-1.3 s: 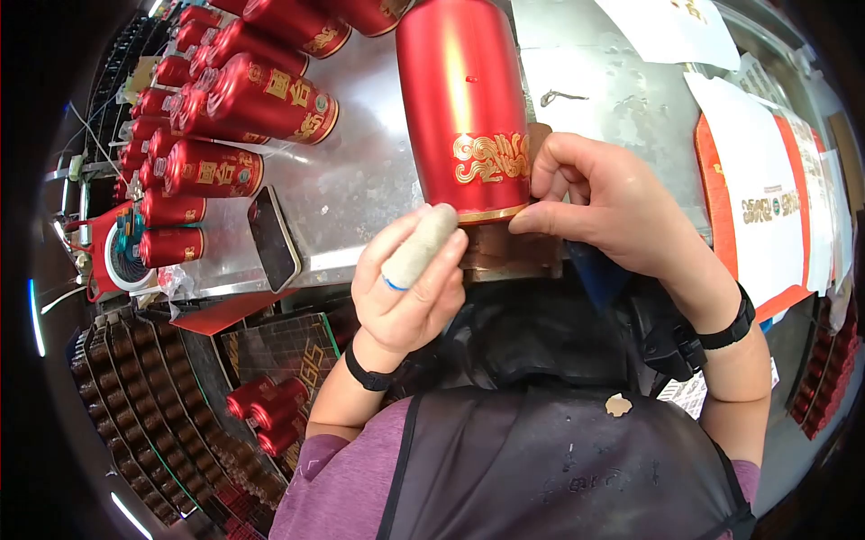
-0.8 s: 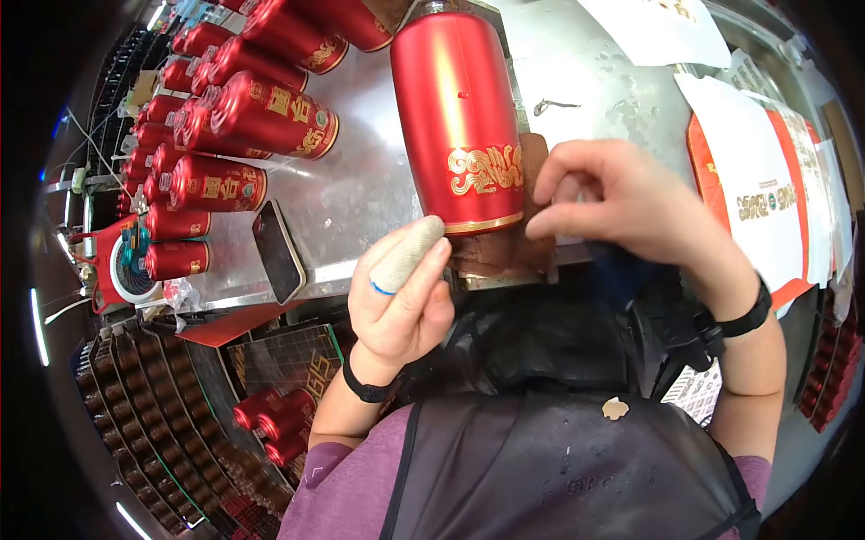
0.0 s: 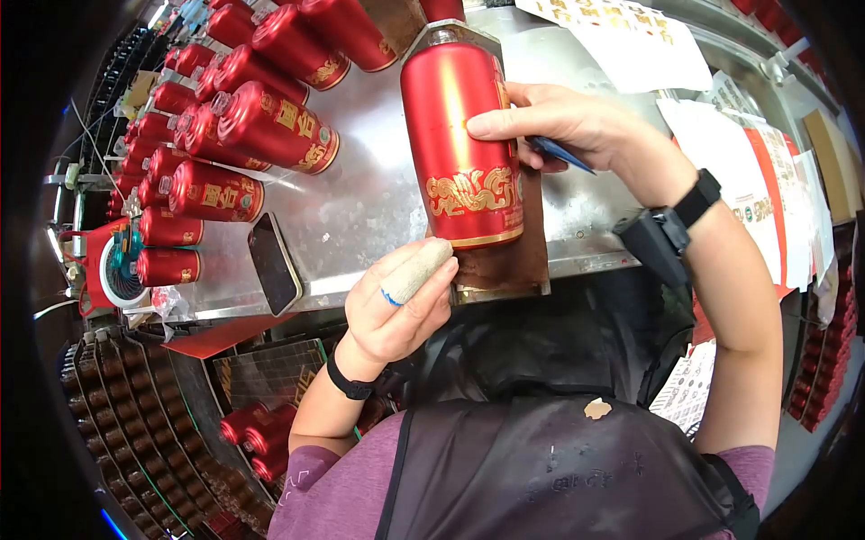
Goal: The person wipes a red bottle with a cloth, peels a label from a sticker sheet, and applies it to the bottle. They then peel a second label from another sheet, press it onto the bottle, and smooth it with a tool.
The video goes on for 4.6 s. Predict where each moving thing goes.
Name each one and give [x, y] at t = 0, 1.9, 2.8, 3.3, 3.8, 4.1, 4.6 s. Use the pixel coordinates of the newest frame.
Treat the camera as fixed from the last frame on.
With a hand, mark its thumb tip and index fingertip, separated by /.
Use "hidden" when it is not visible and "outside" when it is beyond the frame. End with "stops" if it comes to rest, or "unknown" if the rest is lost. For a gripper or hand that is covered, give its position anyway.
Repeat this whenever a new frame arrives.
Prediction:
red bottle with gold decoration: [462, 138] [455, 140] [454, 128] [449, 131] [445, 130] [445, 139] [444, 138]
blue squeegee card: [558, 153] [535, 146] [507, 176] [788, 174] [713, 75] [713, 68] [814, 202]
left hand: [433, 278]/[452, 263] [419, 275]/[422, 250] [483, 267]/[515, 241] [457, 271]/[485, 244] [496, 245]/[461, 155] [485, 248]/[400, 151] [470, 249]/[388, 164]
right hand: [463, 127]/[469, 129] [452, 131]/[451, 110] [413, 142]/[488, 81] [749, 133]/[745, 132] [669, 44]/[676, 55] [678, 48]/[689, 58] [792, 173]/[791, 167]

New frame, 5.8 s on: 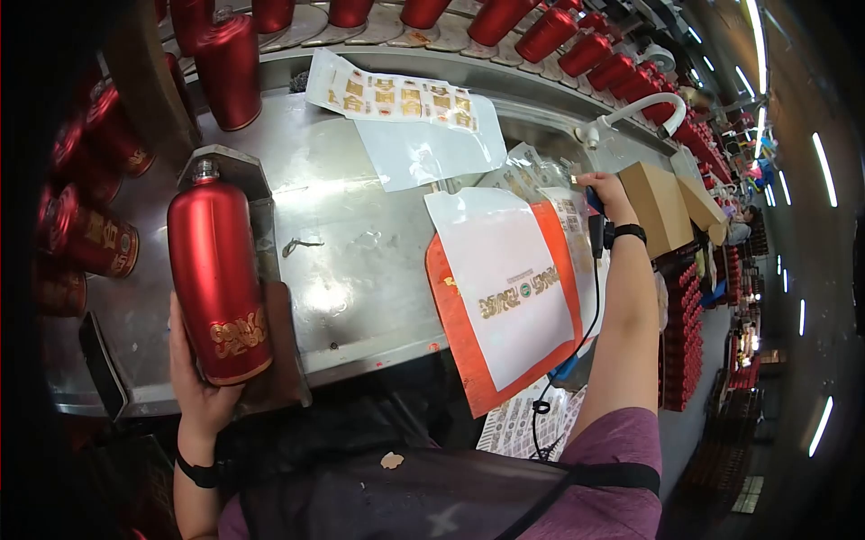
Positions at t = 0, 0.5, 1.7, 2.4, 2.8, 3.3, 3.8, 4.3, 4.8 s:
red bottle with gold decoration: [218, 278] [219, 278] [194, 292] [190, 289] [198, 282] [211, 276] [203, 279] stops
blue squeegee card: [595, 200] hidden [277, 423] [236, 298] [288, 285] [282, 306] [279, 308] [274, 304] [297, 275]
gold character decal label: hidden hidden [211, 383] [196, 271] [201, 260] [217, 251] [209, 254] [211, 254] [207, 260]
left hand: [249, 371]/[172, 295] [237, 364]/[165, 298] [240, 368]/[152, 283] [176, 285]/[187, 224] [165, 260]/[190, 216] [162, 255]/[189, 216] [187, 285]/[187, 218] [176, 254]/[192, 214] [173, 266]/[194, 219]
right hand: [576, 180]/[578, 182] [536, 162]/[536, 155] [211, 362]/[209, 345] [182, 260]/[186, 232] [201, 235]/[235, 179] [200, 265]/[238, 187] [195, 264]/[235, 184] [191, 261]/[236, 184] [268, 200]/[268, 196]

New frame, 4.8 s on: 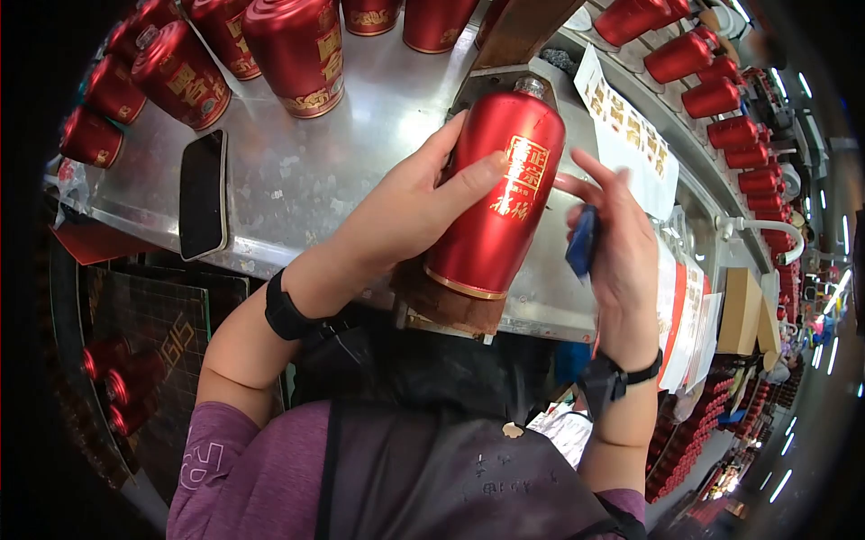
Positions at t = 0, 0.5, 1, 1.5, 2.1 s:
red bottle with gold decoration: [497, 190] [495, 177] [483, 165] [476, 152] [471, 154]
blue squeegee card: [582, 242] [531, 262] [514, 247] [509, 235] [530, 136]
gold character decal label: [519, 177] [518, 166] [508, 150] [501, 139] [494, 150]
left hand: [505, 161]/[493, 124] [515, 176]/[494, 116] [507, 166]/[489, 111] [496, 153]/[480, 102] [488, 152]/[464, 95]
right hand: [613, 176]/[577, 159] [533, 256]/[541, 219] [517, 238]/[527, 215] [511, 226]/[524, 204] [536, 114]/[538, 99]

